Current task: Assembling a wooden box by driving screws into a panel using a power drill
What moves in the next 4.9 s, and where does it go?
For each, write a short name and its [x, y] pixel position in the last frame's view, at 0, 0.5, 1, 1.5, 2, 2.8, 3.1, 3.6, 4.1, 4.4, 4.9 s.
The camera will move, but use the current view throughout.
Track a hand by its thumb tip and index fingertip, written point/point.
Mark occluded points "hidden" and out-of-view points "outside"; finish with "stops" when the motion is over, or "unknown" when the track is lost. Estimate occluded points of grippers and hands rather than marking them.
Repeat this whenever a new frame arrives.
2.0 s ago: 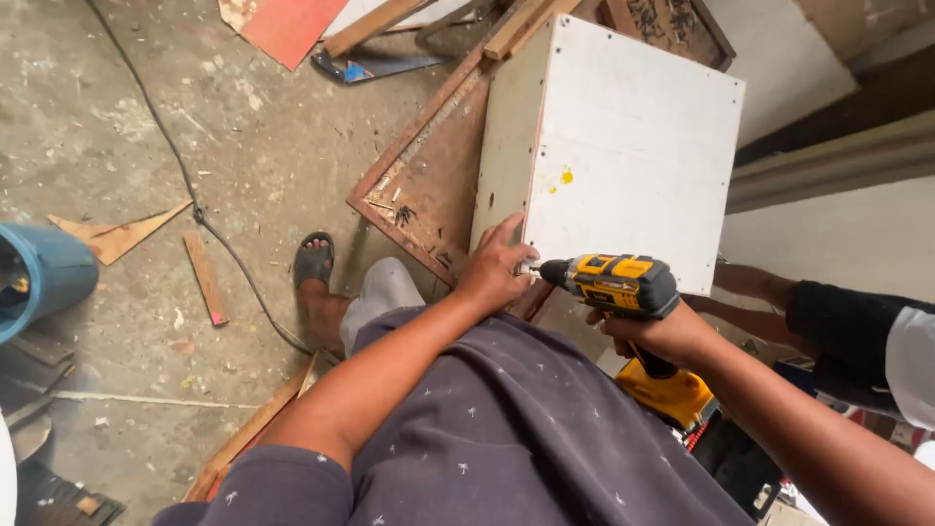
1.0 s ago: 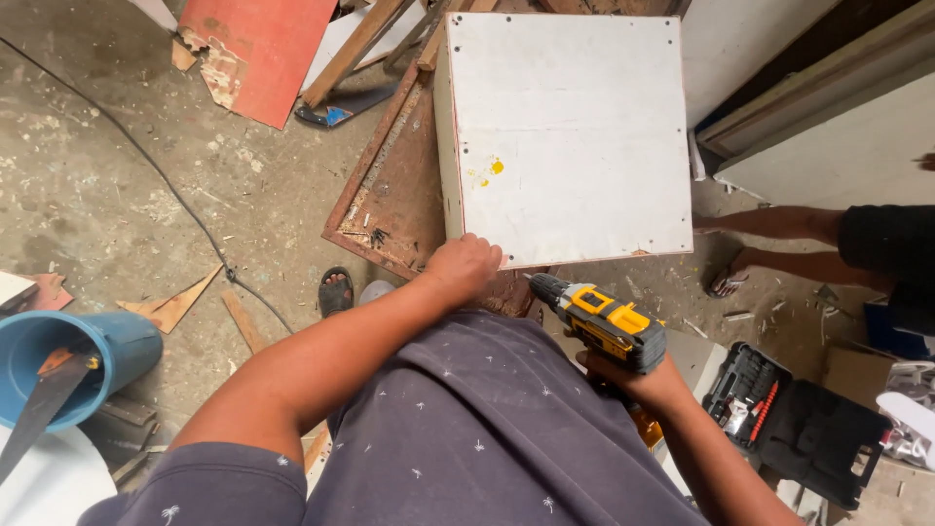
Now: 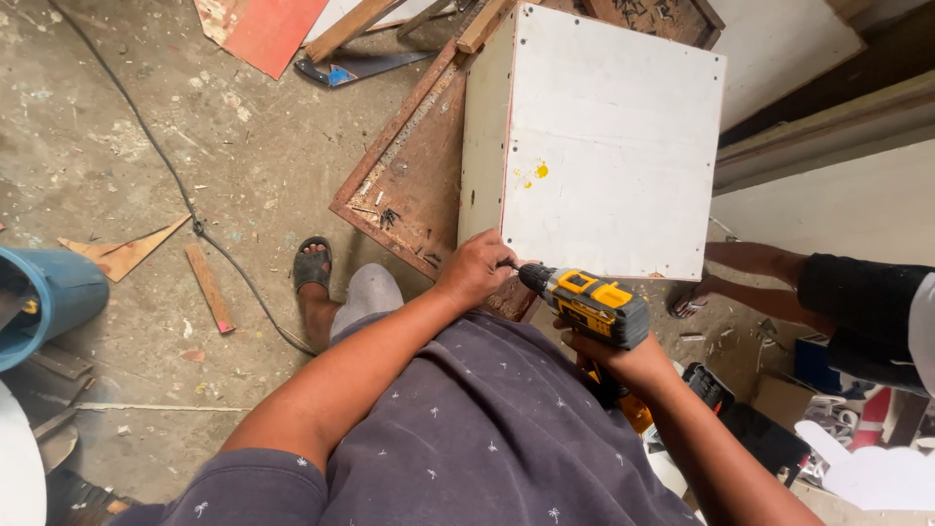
yellow and black cordless drill: [595, 310] [586, 308] [574, 299] [568, 298] [570, 302] [648, 329] [630, 310] [623, 295] [592, 301] [605, 263] [625, 261]
left hand: [510, 271]/[513, 267] [510, 269]/[513, 264] [509, 274]/[512, 269] [510, 275]/[513, 267] [511, 273]/[513, 267] [433, 225]/[428, 208] [535, 278]/[557, 257] [537, 273]/[539, 265] [531, 269]/[532, 266] [526, 267]/[527, 263] [535, 273]/[540, 258]
right hand: [557, 338]/[558, 336] [553, 336]/[555, 324] [575, 323]/[551, 254] [580, 324]/[550, 260] [580, 327]/[554, 260] [601, 349]/[597, 338] [589, 334]/[596, 349] [590, 318]/[592, 324] [623, 323]/[577, 263] [574, 300]/[582, 282] [600, 296]/[608, 296]

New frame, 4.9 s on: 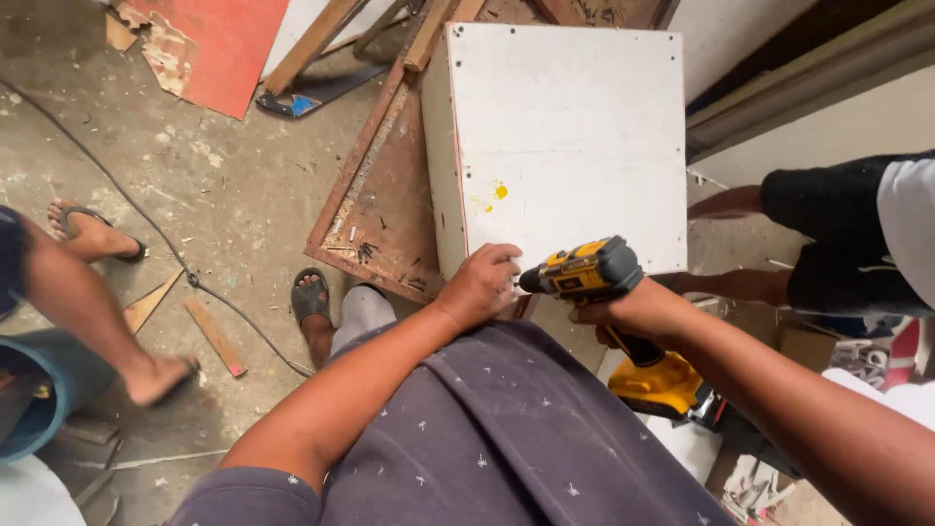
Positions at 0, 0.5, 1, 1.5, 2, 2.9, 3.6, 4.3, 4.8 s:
yellow and black cordless drill: [593, 278] [575, 301] [590, 312] [576, 305] [573, 306] [572, 319] [581, 318] [645, 343] [653, 358]
white wooden box: [564, 155] [559, 157] [553, 158] [552, 158] [548, 158] [551, 156] [554, 153] [561, 155] [580, 171]
right hand: [572, 317]/[582, 314] [549, 333]/[553, 329] [546, 335]/[557, 332] [554, 340]/[559, 343] [537, 339]/[552, 348] [544, 344]/[557, 353] [562, 344]/[565, 349] [613, 371]/[619, 331] [618, 383]/[611, 351]

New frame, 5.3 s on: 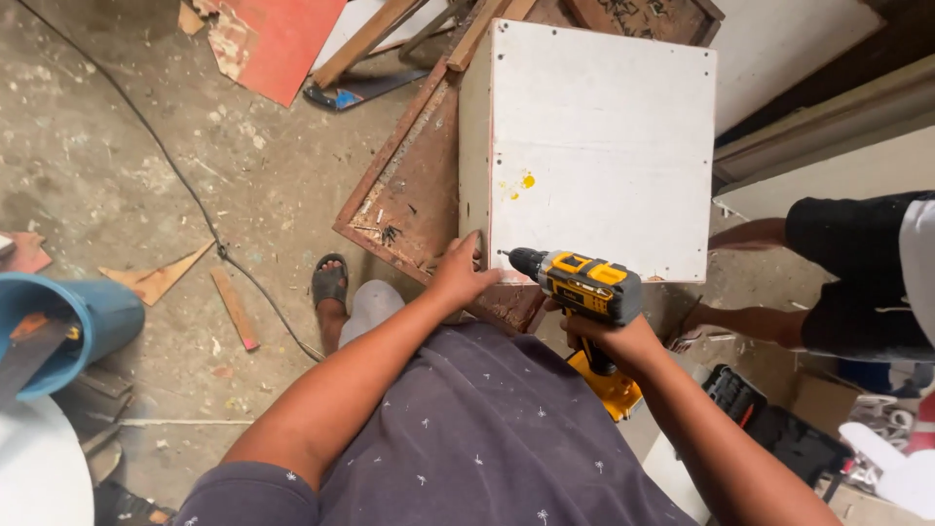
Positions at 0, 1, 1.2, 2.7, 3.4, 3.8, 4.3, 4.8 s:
yellow and black cordless drill: [590, 291] [571, 259] [559, 279] [589, 260] [656, 350] [627, 333] [610, 302] [585, 253]
white wooden box: [593, 158] [591, 153] [590, 153] [575, 149] [594, 160] [591, 158] [590, 154] [581, 150]
left hand: [497, 273]/[473, 232] [508, 275]/[487, 230] [509, 276]/[488, 231] [512, 275]/[494, 222] [466, 222]/[461, 219] [514, 271]/[528, 260] [528, 274]/[531, 268] [530, 290]/[514, 211]
right hand: [554, 322]/[545, 316] [554, 295]/[556, 279] [568, 306]/[541, 247] [592, 295]/[587, 272] [600, 363]/[609, 326] [574, 362]/[586, 344] [575, 331]/[582, 339] [539, 266]/[558, 274]

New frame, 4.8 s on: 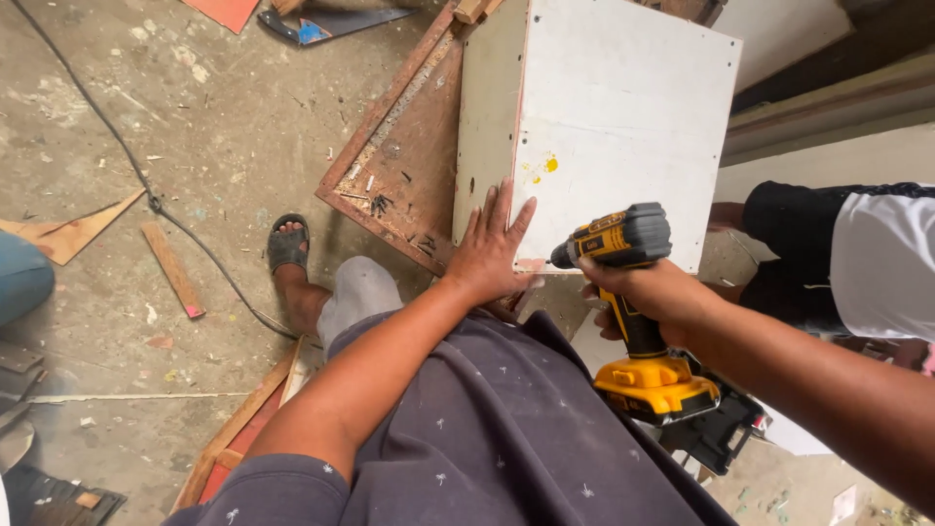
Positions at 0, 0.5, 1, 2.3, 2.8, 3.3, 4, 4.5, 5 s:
yellow and black cordless drill: [622, 254] [619, 280] [630, 273] [703, 365] [681, 362] [681, 370] [682, 376] [696, 343] [657, 316]
white wooden box: [608, 137] [609, 137] [609, 138] [612, 145] [610, 141] [608, 144] [625, 144] [625, 154] [599, 157]
left hand: [540, 280]/[534, 197] [520, 271]/[524, 197] [524, 269]/[529, 198] [521, 256]/[519, 267] [515, 259]/[518, 261] [517, 259]/[519, 264] [529, 265]/[531, 267] [457, 127]/[432, 104] outside
right hand: [576, 265]/[586, 272] [583, 315]/[600, 331] [598, 314]/[609, 324] [662, 379]/[659, 347] [642, 373]/[634, 346] [641, 378]/[639, 354] [643, 384]/[646, 358] [712, 343]/[684, 298] [661, 313]/[641, 281]

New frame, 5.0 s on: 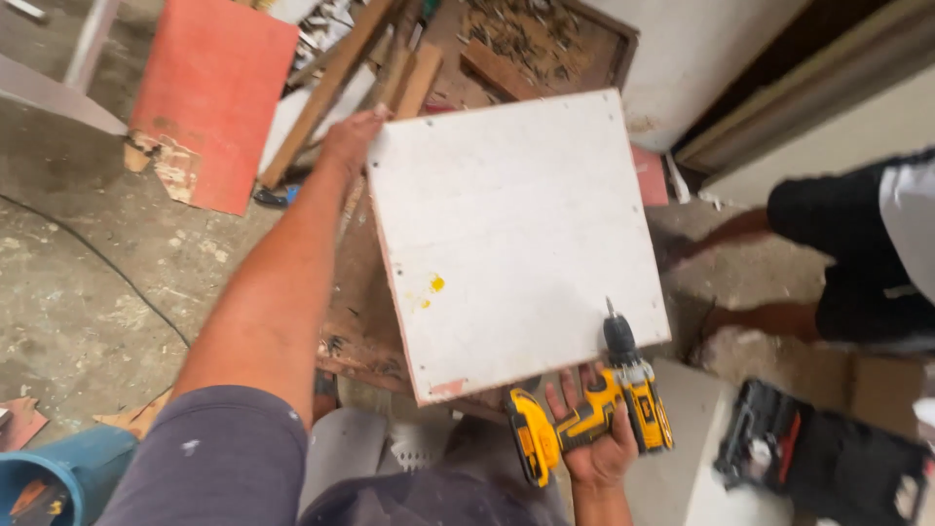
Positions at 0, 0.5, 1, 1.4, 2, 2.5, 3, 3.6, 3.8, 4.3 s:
yellow and black cordless drill: [621, 408] [637, 381] [668, 301] [644, 236] [657, 312] [641, 324] [687, 256] [673, 312] [668, 377] [617, 425]
white wooden box: [517, 243] [523, 244] [479, 254] [463, 272] [451, 280] [466, 278] [490, 270] [491, 265] [492, 271] [508, 286]
left hand: [384, 113]/[387, 113] [395, 110]/[393, 114] [297, 323]/[291, 323] [330, 375]/[319, 374] [280, 318]/[303, 308] [320, 227]/[334, 222] [370, 284]/[396, 271] [401, 282]/[369, 276] [393, 292]/[346, 275] [492, 340]/[453, 283]
right hand: [622, 404]/[596, 366] [633, 378]/[628, 350] [644, 315]/[645, 287] [632, 251]/[609, 241] [644, 322]/[625, 318] [631, 343]/[614, 322] [678, 276]/[660, 252] [628, 328]/[635, 296] [621, 399]/[617, 354] [572, 440]/[562, 403]

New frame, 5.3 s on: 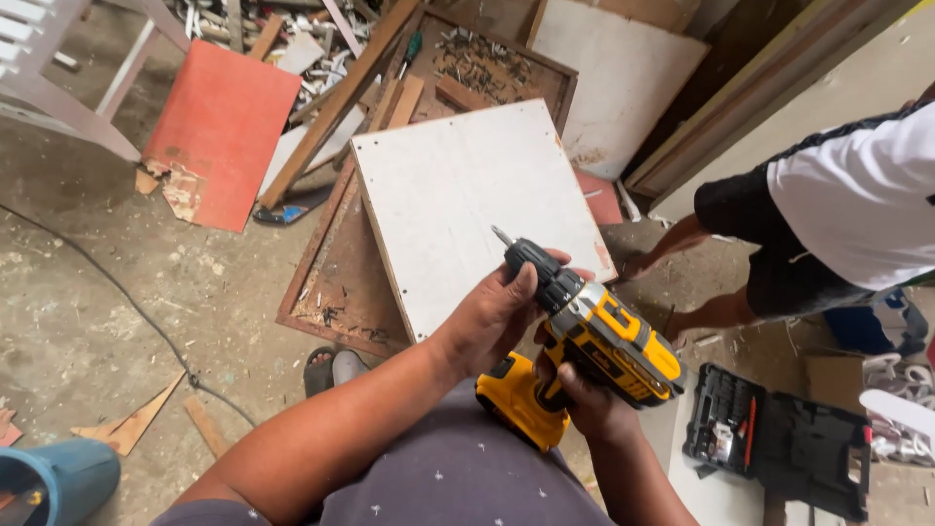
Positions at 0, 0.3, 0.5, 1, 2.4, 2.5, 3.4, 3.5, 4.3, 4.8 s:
yellow and black cordless drill: [602, 351] [597, 343] [595, 340] [632, 340] [599, 315] [595, 304] [586, 293] [586, 291] [595, 291] [661, 371]
white wooden box: [482, 216] [482, 216] [482, 216] [482, 216] [472, 202] [474, 205] [463, 201] [462, 200] [468, 210] [478, 211]
left hand: [528, 271]/[567, 262] [528, 254]/[558, 247] [534, 257]/[557, 247] [560, 291]/[556, 244] [465, 343]/[491, 295] [466, 343]/[492, 296] [472, 338]/[502, 319] [472, 339]/[501, 320] [517, 319]/[514, 299] [535, 308]/[537, 314]
right hand: [562, 366]/[555, 332] [544, 355]/[544, 328] [537, 358]/[539, 334] [572, 341]/[575, 328] [574, 336]/[582, 352] [576, 328]/[584, 340] [571, 327]/[582, 336] [576, 325]/[584, 335] [584, 327]/[591, 336] [624, 400]/[626, 375]

